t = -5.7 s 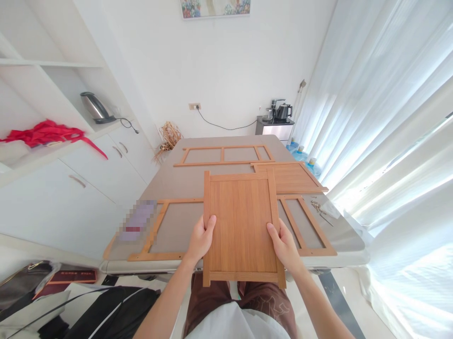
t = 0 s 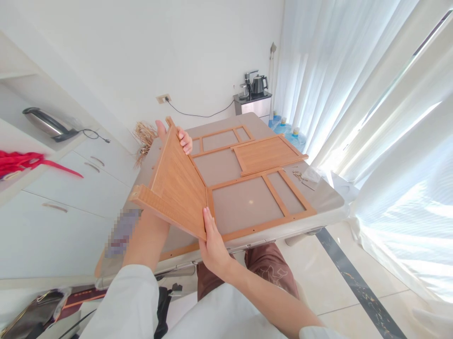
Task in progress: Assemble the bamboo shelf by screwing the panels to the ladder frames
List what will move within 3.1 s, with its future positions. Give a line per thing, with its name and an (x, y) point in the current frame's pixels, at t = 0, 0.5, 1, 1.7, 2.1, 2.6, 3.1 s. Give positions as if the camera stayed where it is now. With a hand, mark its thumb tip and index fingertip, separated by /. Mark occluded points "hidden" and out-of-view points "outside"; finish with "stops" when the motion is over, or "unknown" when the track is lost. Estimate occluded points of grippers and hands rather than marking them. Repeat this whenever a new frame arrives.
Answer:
right hand: (205, 239)/(206, 210) (207, 238)/(208, 210) (205, 236)/(208, 209) (204, 245)/(202, 218) (260, 176)/(254, 172) (222, 194)/(214, 188) (224, 255)/(217, 234)

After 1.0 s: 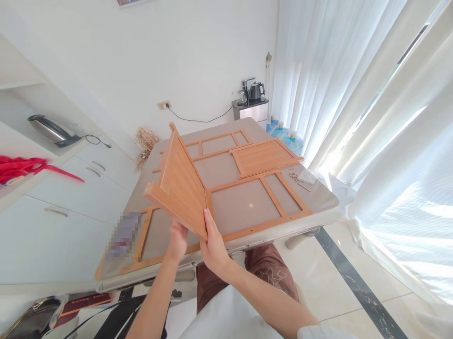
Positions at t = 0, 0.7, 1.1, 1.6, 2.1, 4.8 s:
bamboo ladder frame: (212, 212) (212, 212) (212, 212) (210, 212) (211, 212) (181, 209)
left hand: (197, 216)/(195, 204) (200, 215)/(206, 217) (201, 216)/(207, 222) (201, 216)/(207, 221) (208, 224)/(214, 227) unknown
right hand: (204, 236)/(207, 210) (203, 245)/(201, 218) (257, 177)/(252, 174) (220, 195)/(213, 190) (222, 255)/(216, 234) (185, 182)/(180, 181)

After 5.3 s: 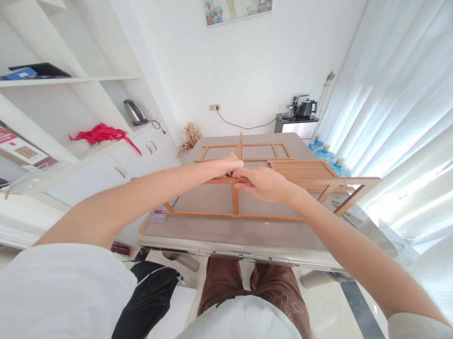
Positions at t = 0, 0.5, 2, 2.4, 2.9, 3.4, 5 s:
bamboo shelf panel: (239, 160) (245, 161) (234, 162) (233, 161) (231, 160) (233, 160) (233, 150)
left hand: (245, 165)/(240, 162) (240, 170)/(245, 168) (238, 171)/(234, 171) (241, 166)/(232, 172) (231, 170)/(234, 178) (235, 168)/(236, 177) (236, 171)/(235, 173)
right hand: (239, 184)/(237, 182) (239, 183)/(236, 183) (240, 183)/(230, 177) (241, 183)/(231, 176) (240, 184)/(237, 177) (239, 187)/(244, 188) unknown

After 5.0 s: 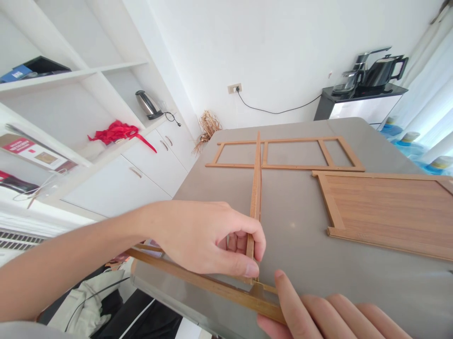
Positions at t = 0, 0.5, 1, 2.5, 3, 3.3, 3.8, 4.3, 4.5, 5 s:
bamboo shelf panel: (256, 193) (257, 194) (255, 197) (267, 221) (268, 231) (269, 238) (276, 243) (277, 245) (272, 255) (282, 249)
bamboo ladder frame: hidden hidden (250, 296) (261, 334) outside (264, 318) (270, 312) (271, 320) (269, 321) (268, 322)
left hand: (261, 276)/(260, 269) (268, 294)/(256, 274) (267, 283)/(256, 266) (287, 327)/(255, 272) (286, 338)/(253, 270) outside/(257, 282) outside/(265, 285) outside/(264, 289) (301, 308)/(252, 304) (290, 296)/(273, 311)

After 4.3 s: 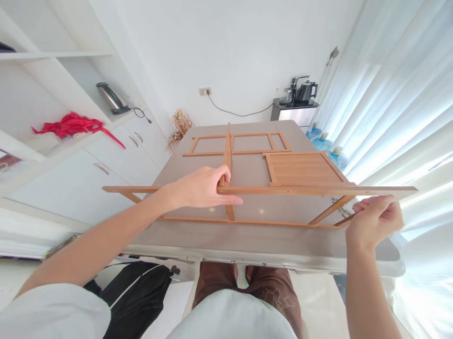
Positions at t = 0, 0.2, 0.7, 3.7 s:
left hand: (240, 199)/(225, 186) (235, 174)/(219, 187) (232, 174)/(228, 189) (237, 172)/(223, 187)
right hand: (389, 195)/(366, 205) (389, 196)/(366, 206) (387, 197)/(368, 207) (399, 203)/(360, 208)

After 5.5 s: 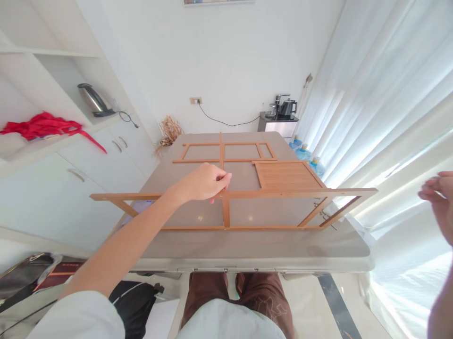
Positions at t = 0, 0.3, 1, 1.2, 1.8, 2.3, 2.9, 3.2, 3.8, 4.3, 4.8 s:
bamboo shelf panel: (222, 165) (220, 164) (215, 165) stops
bamboo ladder frame: (226, 211) (224, 214) (220, 215) stops
small metal screw: hidden (350, 215) (221, 200) (219, 197) (219, 199) (220, 199) (220, 199) hidden hidden hidden hidden
left hand: (231, 177)/(219, 192) (231, 177)/(219, 192) (230, 177)/(217, 192) (229, 176)/(217, 191) (230, 169)/(221, 191) (229, 169)/(220, 192) (230, 168)/(221, 194) (230, 168)/(221, 194) (228, 168)/(220, 194) (217, 189)/(217, 196) (221, 204)/(221, 196)

